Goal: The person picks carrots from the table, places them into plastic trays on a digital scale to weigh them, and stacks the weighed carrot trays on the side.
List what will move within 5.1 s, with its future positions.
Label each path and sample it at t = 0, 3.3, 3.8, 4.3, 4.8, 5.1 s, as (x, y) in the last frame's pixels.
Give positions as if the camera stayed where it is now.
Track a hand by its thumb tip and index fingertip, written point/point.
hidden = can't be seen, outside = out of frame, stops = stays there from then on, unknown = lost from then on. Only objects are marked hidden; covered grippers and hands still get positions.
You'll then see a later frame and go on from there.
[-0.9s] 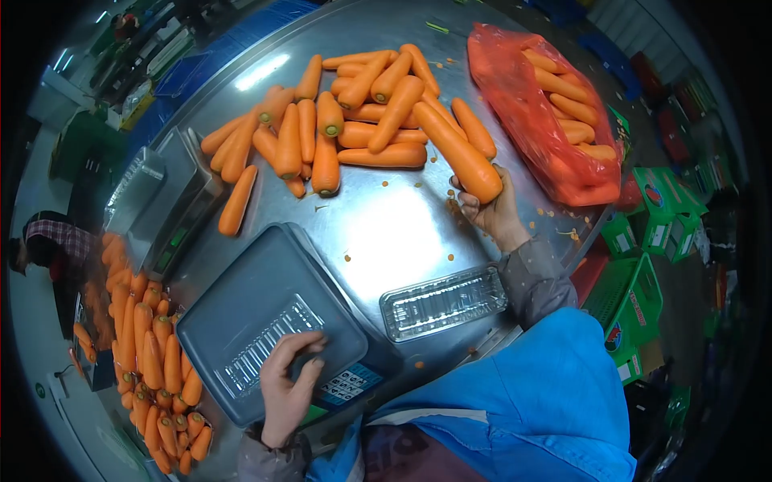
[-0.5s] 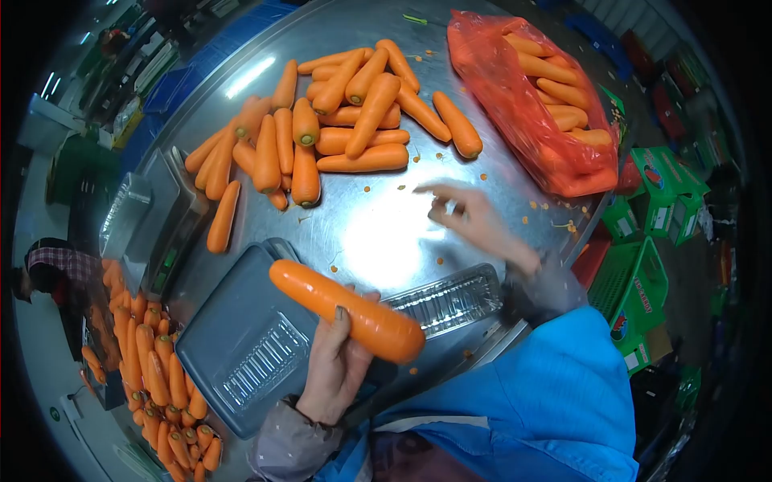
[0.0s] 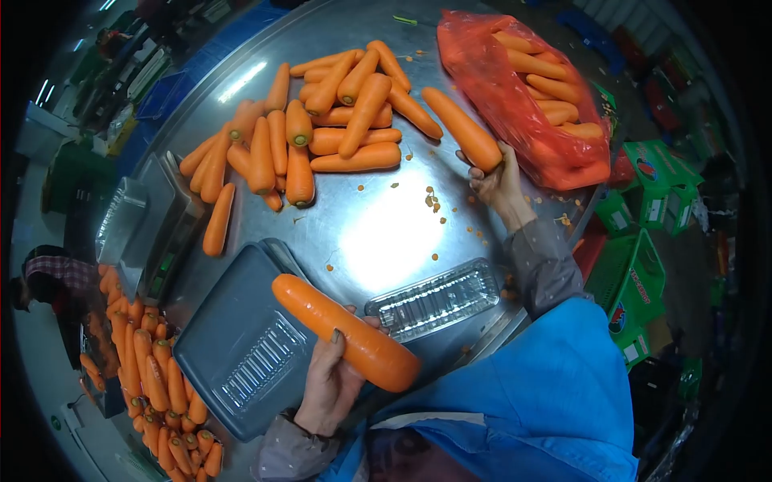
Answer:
large carrot: (346, 333) (243, 339) (238, 391) (241, 402) stops
large carrot: (462, 129) (394, 417) (282, 353) (223, 387) (229, 388) (228, 391)
clear plastic tray: (259, 364) (259, 364) (259, 364) (259, 364) (259, 364) (262, 380)
left hand: (335, 331)/(351, 310) (228, 368)/(213, 343) (240, 418)/(202, 398) (242, 432)/(211, 410) (240, 437)/(212, 416) (244, 426)/(206, 400)
right hand: (498, 141)/(470, 140) (415, 422)/(399, 382) (332, 369)/(318, 331) (238, 380)/(227, 351) (265, 381)/(227, 364) (258, 385)/(226, 369)

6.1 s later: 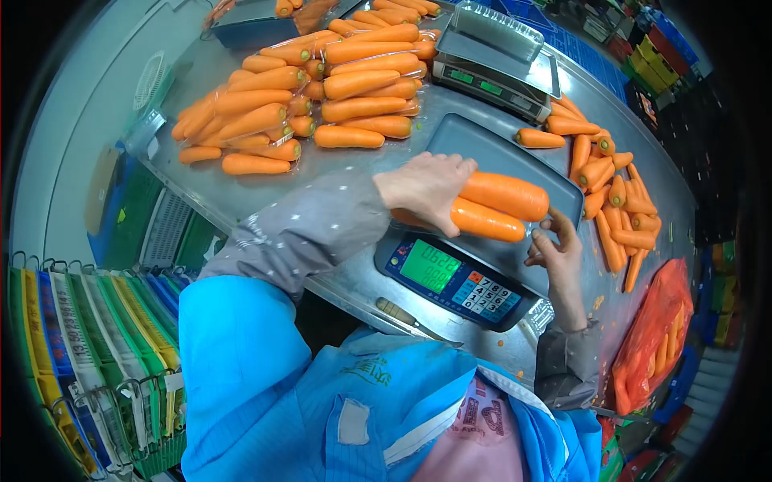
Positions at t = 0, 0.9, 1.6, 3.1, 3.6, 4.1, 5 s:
large carrot: (470, 218) (361, 180) (347, 177) stops
large carrot: (497, 194) (370, 160) (362, 157) stops
large carrot: (633, 239) (633, 239) (633, 239) (664, 232) (559, 164) (491, 189) (481, 175)
large carrot: (607, 241) (607, 241) (607, 241) (607, 241) (607, 236) (628, 243) (497, 212)
clear plastic tray: (479, 213) (368, 172) hidden hidden hidden hidden (354, 171)
stack of clear plastic trays: (539, 316) (545, 328) (542, 335) stops
left hand: (447, 226)/(466, 175) (342, 187)/(349, 146) (387, 182)/(406, 145) (536, 212)/(543, 178) (561, 200)/(549, 173) (458, 193)/(481, 162) (423, 171)/(420, 140)
right hand: (533, 232)/(544, 210) (556, 348)/(566, 340) (547, 357)/(550, 358) (668, 228)/(674, 230) (610, 251)/(625, 241) (634, 261)/(634, 256) (569, 233)/(577, 216)

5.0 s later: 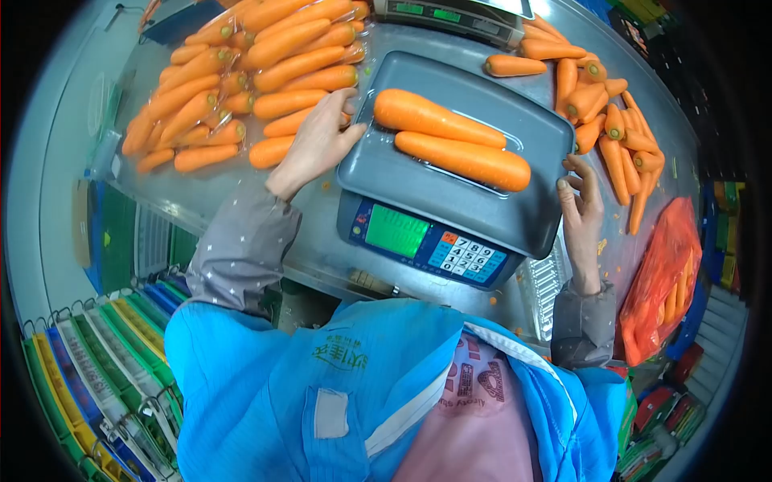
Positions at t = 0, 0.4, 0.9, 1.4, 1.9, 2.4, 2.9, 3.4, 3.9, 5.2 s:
large carrot: (437, 118) (435, 118) (422, 121) (287, 104) (281, 99) (301, 66) stops
large carrot: (463, 160) (450, 158) (446, 164) (317, 117) (303, 109) stops
clear plastic tray: (446, 141) (444, 139) (437, 145) (309, 112) (293, 105) (300, 94) stops
left hand: (362, 128)/(354, 91) (364, 132)/(359, 96) (338, 139)/(340, 109) (248, 144)/(237, 119) (240, 138)/(238, 126) (258, 121)/(252, 96) (353, 132)/(358, 109) (389, 148)/(398, 128) (397, 155)/(408, 139) (484, 165)/(494, 140)
right hand: (559, 181)/(567, 159) (518, 161)/(524, 151) (515, 161)/(513, 151) (362, 93)/(363, 78) (587, 232)/(582, 228) (534, 314)/(542, 316) (539, 311)/(544, 316) (536, 312)/(542, 316) (538, 312)/(543, 315) (637, 145)/(631, 147)

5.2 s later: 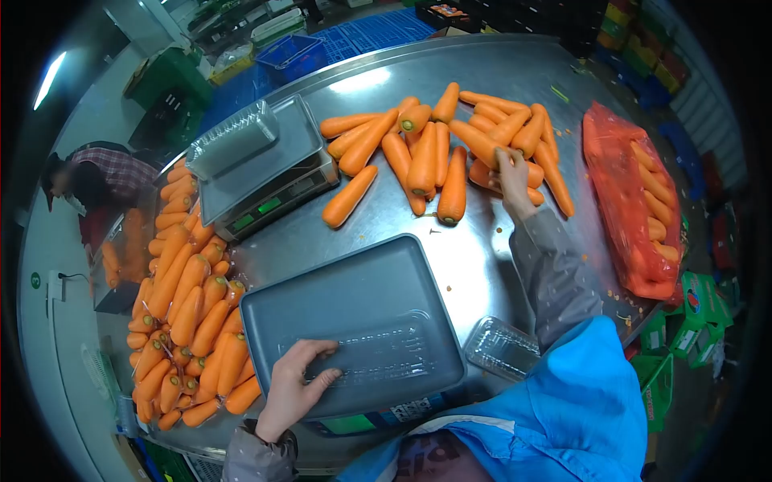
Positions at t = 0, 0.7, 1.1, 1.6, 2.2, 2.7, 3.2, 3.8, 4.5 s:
large carrot: (480, 145) (310, 340) (359, 363) (341, 374) (336, 364) (298, 389) (204, 374) (206, 368) (206, 368)
large carrot: (423, 159) (423, 164) (442, 166) (371, 328) (362, 329) (319, 347) (196, 347) (232, 364) (232, 364)
clear plastic tray: (372, 354) (383, 353) (383, 353) (383, 353) (360, 339) (319, 364) (205, 357) (220, 367) (220, 367)
stack of clear plastic trays: (503, 351) (503, 351) (503, 351) (503, 351) (503, 351) (503, 351) (510, 349) (518, 348) (518, 354)
left hand: (337, 373)/(332, 345) (335, 358)/(314, 319) (353, 389)/(350, 348) (314, 393)/(311, 370) (285, 388)/(285, 368) (267, 418)/(247, 392) (206, 405)/(189, 387) (211, 408)/(198, 399) (224, 404)/(210, 384)
right hand: (496, 149)/(497, 152) (413, 191)/(435, 156) (475, 174)/(451, 179) (403, 303)/(384, 310) (419, 340)/(410, 302) (371, 382)/(346, 333) (331, 393)/(310, 367) (529, 391)/(535, 382) (525, 390)/(533, 386)

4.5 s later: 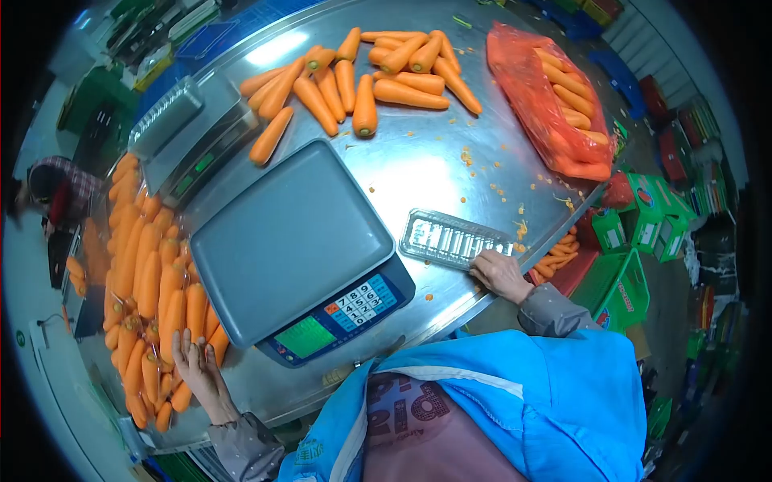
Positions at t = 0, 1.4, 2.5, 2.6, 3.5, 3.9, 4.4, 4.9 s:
large carrot: (364, 105) (361, 103) (336, 99) (317, 109) (284, 234) (264, 249) (261, 257) (242, 270)
large carrot: (410, 95) (410, 95) (410, 95) (410, 95) (398, 77) (319, 213) (293, 264) (278, 275)
clear plastic tray: hidden (294, 270) (295, 252) (295, 252) (295, 252) (295, 252) (277, 262) (258, 276)
stack of clear plastic trays: (457, 241) (441, 231) stops
left hand: (189, 344)/(175, 331) (282, 317)/(268, 280) (286, 212)/(285, 185) (294, 187)/(289, 166) (280, 286)/(259, 251) (254, 284)/(224, 260) (244, 322)/(224, 300) (235, 329)/(220, 306)
right hand: (474, 273)/(481, 267) (357, 121)/(379, 101) (351, 146)/(362, 107) (343, 162)/(349, 117) (398, 73)/(404, 53) (333, 184)/(334, 156) (323, 236)/(332, 186) (298, 267)/(293, 213)

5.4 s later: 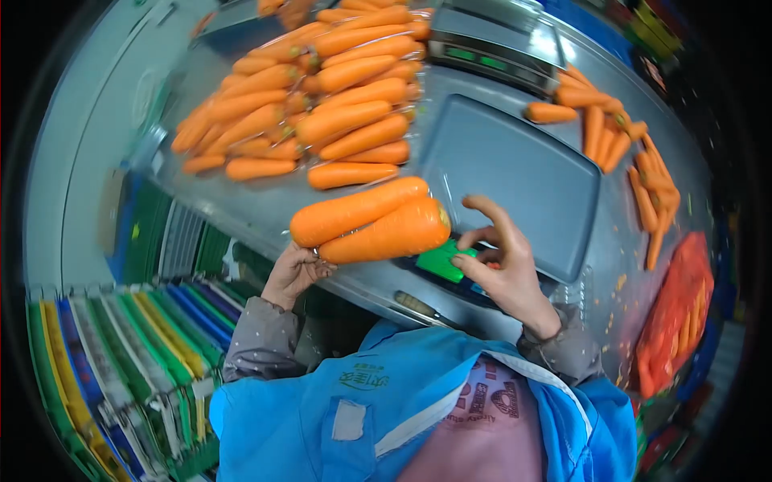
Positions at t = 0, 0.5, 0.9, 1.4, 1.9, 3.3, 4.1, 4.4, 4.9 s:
large carrot: (356, 210) (316, 212) (338, 201) stops
large carrot: (386, 234) (341, 226) (338, 221) (338, 221) (338, 221) hidden hidden hidden hidden
large carrot: (643, 200) (643, 200) (643, 200) (643, 200) (643, 200) (636, 216) (544, 187) (504, 201) (496, 186)
long tapered carrot: (657, 239) (657, 239) (657, 239) (657, 239) (657, 239) (657, 239) (660, 230) (654, 251) (640, 231)
clear plastic tray: (368, 225) (331, 223) (332, 212) (332, 212) (332, 212) hidden hidden hidden hidden
stack of clear plastic trays: (572, 295) (572, 295) (573, 317) (574, 314) stops
left hand: (311, 259)/(325, 228) (289, 240)/(290, 220) (284, 230)/(274, 216) (301, 196)/(294, 174) (362, 194)/(364, 171) (560, 221)/(570, 208) (568, 216)/(548, 178) (497, 227)/(506, 188) (479, 198)/(481, 155)
right hand: (456, 259)/(466, 206) (533, 272)/(535, 250) (577, 343)/(590, 339) (557, 349)/(564, 350) (565, 346)/(568, 349) (642, 228)/(635, 232) (653, 237)/(661, 240) (659, 255)/(647, 249) (649, 245)/(637, 215)

